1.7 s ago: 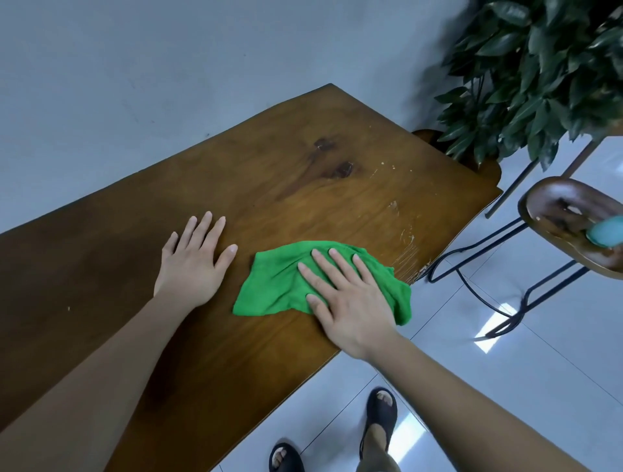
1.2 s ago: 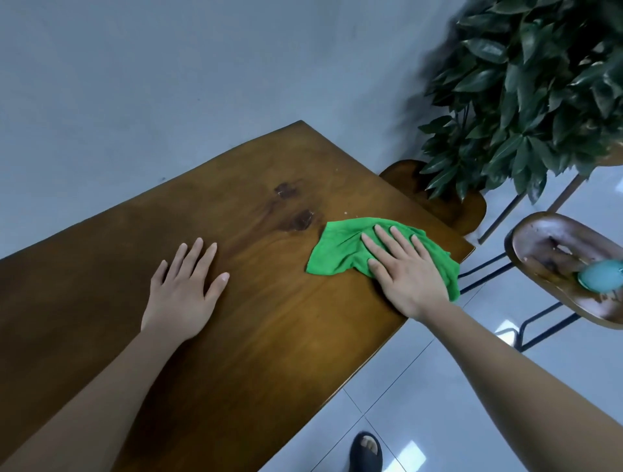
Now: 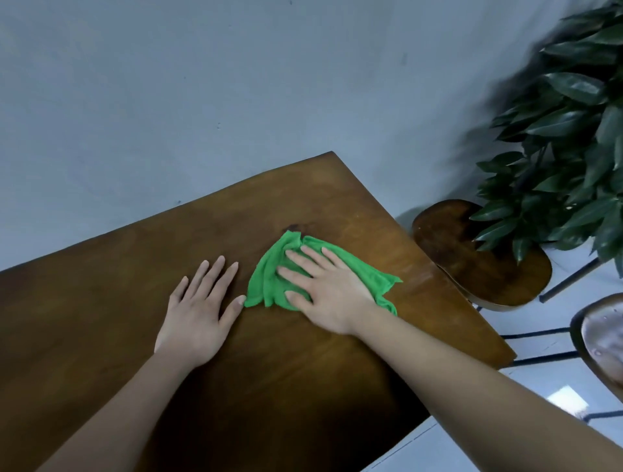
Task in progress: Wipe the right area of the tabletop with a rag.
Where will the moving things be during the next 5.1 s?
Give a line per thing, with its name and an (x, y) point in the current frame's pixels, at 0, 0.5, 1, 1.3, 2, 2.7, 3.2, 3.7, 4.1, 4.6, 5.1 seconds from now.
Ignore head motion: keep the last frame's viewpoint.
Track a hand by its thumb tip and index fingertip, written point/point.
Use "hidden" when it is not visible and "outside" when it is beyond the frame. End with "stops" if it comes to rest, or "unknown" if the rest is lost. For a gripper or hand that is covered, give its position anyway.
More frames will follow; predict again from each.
green rag: (310, 272) (305, 182) (334, 184) (364, 230) (415, 312) (428, 278) (366, 228) (322, 168) (365, 198) (337, 178) (350, 184)
left hand: (240, 293)/(233, 260) (263, 252)/(255, 225) (288, 234)/(279, 209) (306, 231)/(297, 208) (352, 242)/(337, 219) (393, 227)/(379, 206) (358, 203)/(357, 185) (365, 195)/(346, 178) (364, 197)/(349, 181) (371, 193)/(346, 187) (374, 199)/(349, 186)
right hand: (286, 289)/(278, 264) (294, 189)/(291, 173) (341, 196)/(342, 180) (360, 247)/(356, 224) (436, 338)/(418, 300) (429, 261)/(427, 230) (377, 207)/(370, 200) (330, 157)/(324, 167) (372, 194)/(362, 183) (345, 172)/(334, 171) (356, 179)/(348, 174)

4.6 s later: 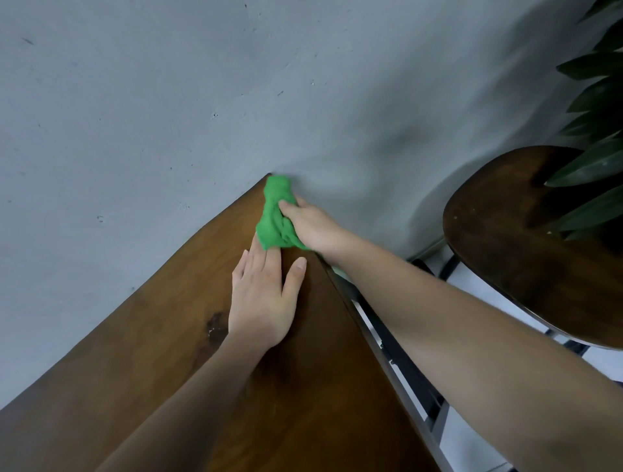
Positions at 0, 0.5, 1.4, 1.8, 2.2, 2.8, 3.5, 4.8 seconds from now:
green rag: (277, 214) (289, 223) (333, 337) (384, 438) outside outside outside outside
left hand: (295, 252)/(282, 232) (302, 260)/(281, 232) (302, 337)/(280, 287) (316, 382)/(302, 312) outside/(319, 404) outside outside outside
right hand: (282, 204)/(277, 200) (289, 218)/(291, 204) (345, 325)/(344, 275) (395, 421)/(393, 355) outside outside outside outside

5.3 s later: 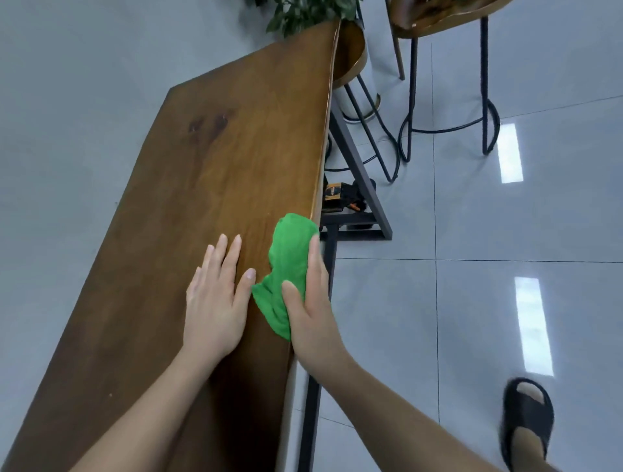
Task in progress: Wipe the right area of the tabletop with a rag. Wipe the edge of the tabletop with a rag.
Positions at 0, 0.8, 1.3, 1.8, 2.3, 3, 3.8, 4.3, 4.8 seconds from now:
green rag: (288, 272) (296, 192) (264, 384) (280, 297) outside (262, 385) outside outside outside
left hand: (247, 267)/(235, 236) (245, 268)/(234, 237) (212, 380)/(207, 332) outside/(192, 415) outside outside outside outside outside
right hand: (287, 280)/(314, 233) (302, 193)/(326, 155) (266, 387)/(298, 328) (284, 301)/(313, 254) outside (267, 395)/(300, 341) outside outside outside

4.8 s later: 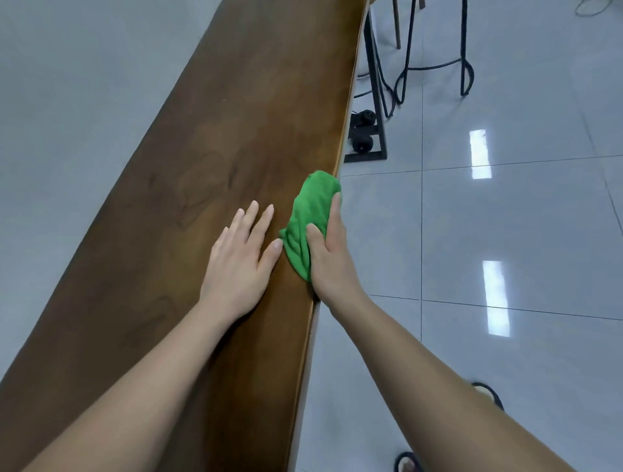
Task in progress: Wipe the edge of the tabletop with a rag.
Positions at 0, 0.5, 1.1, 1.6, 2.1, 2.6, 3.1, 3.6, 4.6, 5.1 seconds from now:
green rag: (310, 222) (299, 259) (303, 249) (263, 471) (289, 323) outside (278, 376) outside outside outside
left hand: (277, 235)/(268, 203) (263, 270)/(256, 233) (264, 272)/(255, 235) (245, 351)/(230, 300) outside/(199, 398) outside outside outside outside outside
right hand: (312, 222)/(339, 189) (302, 254)/(330, 216) (309, 252)/(332, 219) outside/(311, 410) (294, 322)/(328, 281) outside (280, 376)/(319, 328) outside/(305, 441) outside outside

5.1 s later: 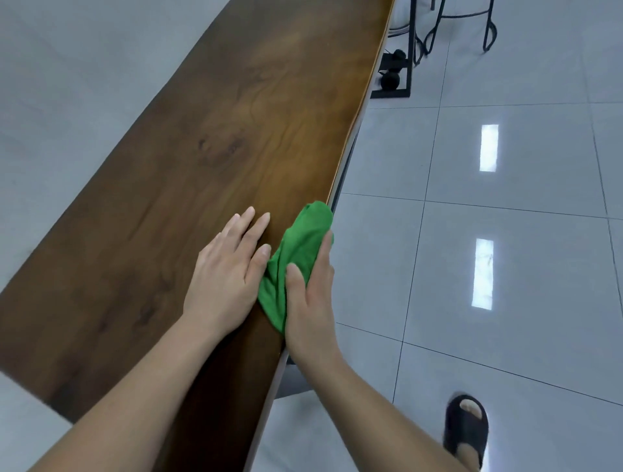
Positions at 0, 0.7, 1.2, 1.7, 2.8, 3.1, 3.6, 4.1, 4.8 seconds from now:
green rag: (295, 261) (275, 314) (271, 319) (229, 462) (153, 449) (164, 459) (167, 432) (79, 349) (37, 334)
left hand: (262, 242)/(264, 212) (218, 337)/(215, 294) (206, 344)/(199, 302) (198, 365)/(209, 322) outside/(97, 465) (115, 470)/(92, 455) (137, 422)/(86, 447) (33, 356)/(9, 370) (2, 347)/outside
right hand: (295, 264)/(328, 231) (275, 312)/(315, 272) (278, 322)/(314, 283) outside/(267, 411) outside/(50, 434) (111, 374)/(96, 362) (107, 346)/(104, 311) stops

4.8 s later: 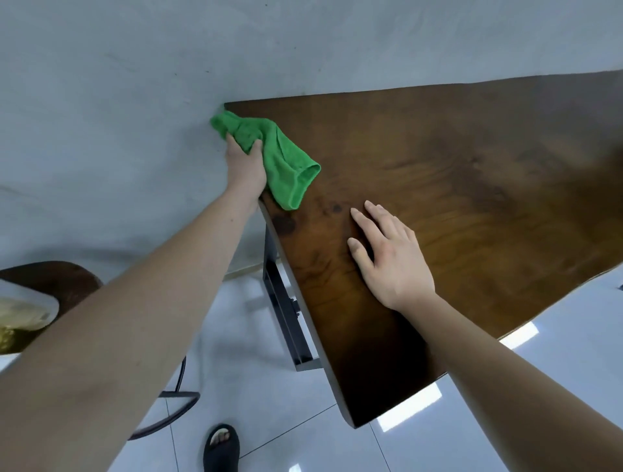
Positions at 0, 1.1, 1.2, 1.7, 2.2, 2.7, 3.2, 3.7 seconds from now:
green rag: (272, 156) (355, 339) (343, 316) (311, 250) (340, 273) (397, 294) (418, 284) (436, 283)
left hand: (258, 143)/(236, 129) (336, 326)/(317, 303) (323, 292)/(312, 277) (291, 222)/(274, 213) (315, 249)/(277, 227) (439, 277)/(370, 268) (393, 275)/(364, 248) (416, 282)/(371, 244)
right hand: (353, 233)/(357, 207) (359, 235)/(358, 207) (361, 234)/(359, 208) (340, 262)/(351, 214) (389, 273)/(375, 264) (463, 257)/(454, 252) (427, 272)/(409, 247) (447, 279)/(427, 235)

